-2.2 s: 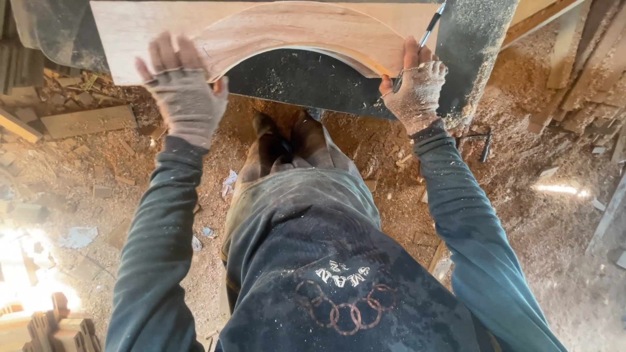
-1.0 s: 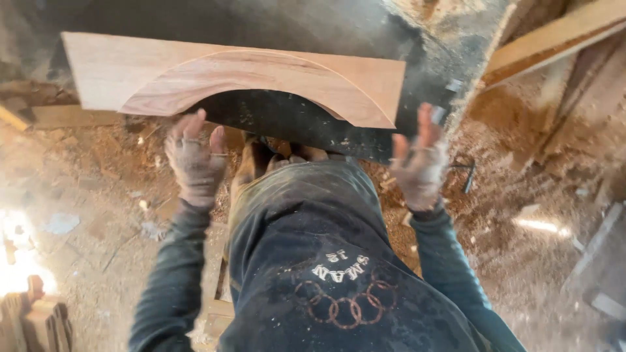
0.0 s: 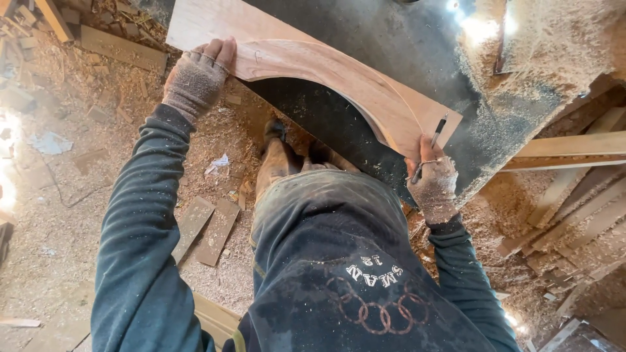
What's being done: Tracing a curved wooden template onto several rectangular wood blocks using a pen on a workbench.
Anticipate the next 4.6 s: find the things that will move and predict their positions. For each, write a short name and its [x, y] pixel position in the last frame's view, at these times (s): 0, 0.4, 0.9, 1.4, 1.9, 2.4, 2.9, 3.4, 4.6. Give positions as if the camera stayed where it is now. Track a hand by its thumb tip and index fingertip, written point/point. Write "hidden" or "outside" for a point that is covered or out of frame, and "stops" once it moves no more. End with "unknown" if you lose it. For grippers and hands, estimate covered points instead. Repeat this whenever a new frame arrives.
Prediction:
left hand: [222, 68]/[231, 39] [221, 68]/[230, 41] [227, 57]/[233, 43] [231, 52]/[231, 38] [231, 53]/[232, 38] [231, 53]/[232, 37] [230, 58]/[230, 36] [231, 61]/[231, 38] [245, 74]/[229, 45]
right hand: [409, 159]/[428, 137] [410, 160]/[427, 138] [406, 158]/[427, 138] [405, 154]/[425, 136] [402, 151]/[428, 137] [400, 150]/[429, 136] [399, 150]/[426, 135] [399, 150]/[426, 137] [394, 144]/[422, 137]

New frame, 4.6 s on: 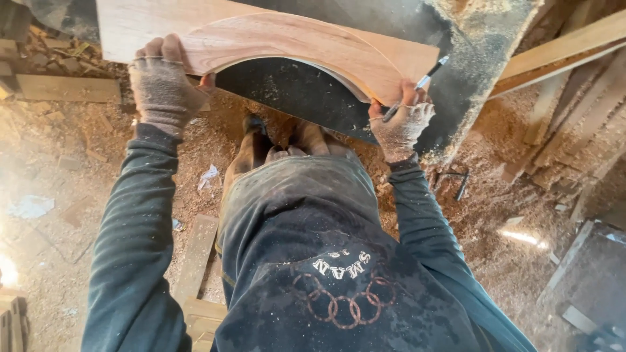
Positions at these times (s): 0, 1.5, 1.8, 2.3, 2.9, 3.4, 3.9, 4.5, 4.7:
curved wooden template: [289, 37] [297, 31] [288, 30] [261, 41] [257, 43] [255, 49] [253, 38] [257, 55] [263, 66]
black and silver pen: [417, 88] [423, 79] [470, 54] outside [138, 5] [167, 19] outside outside [132, 12]
left hand: [202, 71]/[175, 43] [280, 82]/[257, 41] [300, 58]/[267, 29] [293, 50]/[263, 32] [300, 57]/[273, 33] [296, 59]/[271, 35] [289, 53]/[263, 33] [292, 60]/[277, 52] [294, 66]/[287, 65]
right hand: [377, 99]/[404, 83] [373, 105]/[411, 78] [449, 57]/[454, 40] outside [123, 15]/[145, 12] [166, 20]/[185, 15] outside [177, 11]/[198, 5] [124, 15]/[150, 10]

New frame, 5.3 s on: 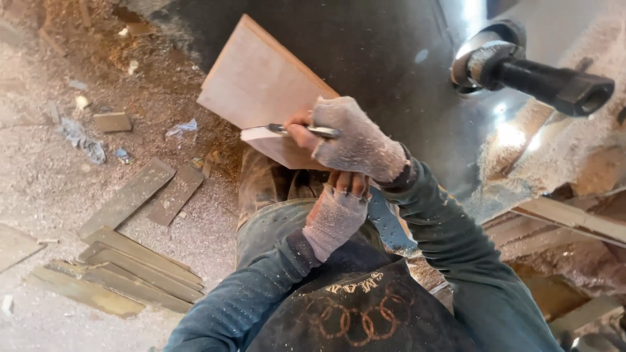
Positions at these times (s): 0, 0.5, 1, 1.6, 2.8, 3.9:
curved wooden template: [344, 164] [357, 158] [359, 155] [372, 159] [412, 186] [392, 169]
black and silver pen: [303, 130] [394, 146] [434, 163] [441, 173] [465, 268] [437, 194]
left hand: [370, 192]/[367, 173] [374, 193]/[370, 169] [376, 192]/[369, 167] [378, 192]/[370, 165] [409, 193]/[386, 172] [392, 187]/[367, 162]
right hand: [288, 128]/[290, 129] [380, 140]/[380, 144] [417, 158]/[419, 167] [433, 167]/[428, 165] [466, 262]/[457, 256] [434, 190]/[437, 201]

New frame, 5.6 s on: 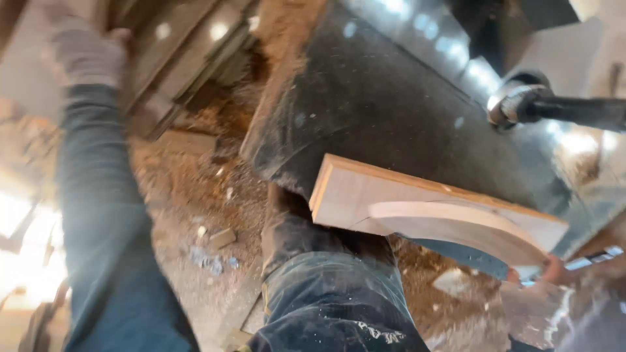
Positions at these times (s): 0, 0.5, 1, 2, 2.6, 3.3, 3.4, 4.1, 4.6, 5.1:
curved wooden template: [465, 225] outside outside outside [624, 239] [447, 223] [472, 235] [491, 229] [485, 222] [482, 222]
black and silver pen: [577, 263] outside outside outside outside [541, 237] [618, 258] [541, 275] [523, 259] [521, 262]
wood block with arched cutout: [34, 59] hidden hidden [442, 157] [447, 201] [444, 192] stops
right hand: [507, 271]/[541, 253] outside [611, 337]/outside outside outside [513, 255]/[544, 231] [567, 270]/[596, 253] [529, 274]/[569, 264] [509, 259]/[557, 252] [510, 257]/[557, 255]

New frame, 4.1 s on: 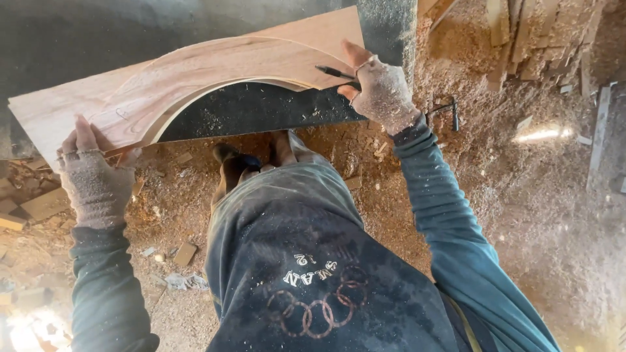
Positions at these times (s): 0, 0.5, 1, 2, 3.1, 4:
curved wooden template: [230, 60] [228, 58] [221, 60] [204, 64] [208, 61] [213, 60]
black and silver pen: [344, 76] [326, 75] [325, 79] [320, 77] [322, 67] [326, 85]
left hand: [131, 149]/[78, 116] [128, 148]/[87, 118] [135, 143]/[85, 118] [151, 141]/[90, 119] [147, 133]/[92, 120] [112, 141]/[87, 116]
right hand: [341, 86]/[346, 41] [326, 87]/[335, 40] [324, 84]/[332, 41] [321, 81]/[328, 42] [325, 82]/[328, 41] [343, 85]/[332, 41]

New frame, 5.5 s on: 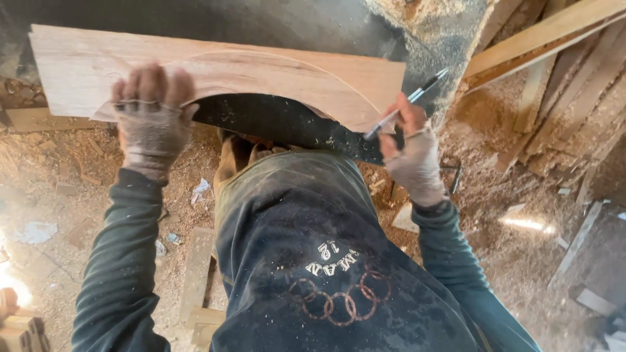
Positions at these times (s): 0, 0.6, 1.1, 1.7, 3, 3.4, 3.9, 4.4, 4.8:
black and silver pen: [406, 104] [378, 103] [377, 104] [379, 103] [377, 105] [378, 105] [377, 105] [379, 103] [408, 112]
left hand: [183, 98]/[178, 70] [163, 120]/[122, 81] [164, 117]/[123, 83] [166, 116]/[123, 84] [164, 112]/[122, 76] [142, 117]/[114, 81] [183, 104]/[156, 69] [184, 103]/[154, 69] [208, 123]/[178, 86]
right hand: [386, 130]/[396, 97] [350, 128]/[369, 105] [350, 127]/[368, 104] [349, 126]/[369, 103] [348, 126]/[367, 103] [350, 126]/[367, 104] [350, 128]/[368, 106] [352, 129]/[370, 105] [370, 143]/[397, 105]

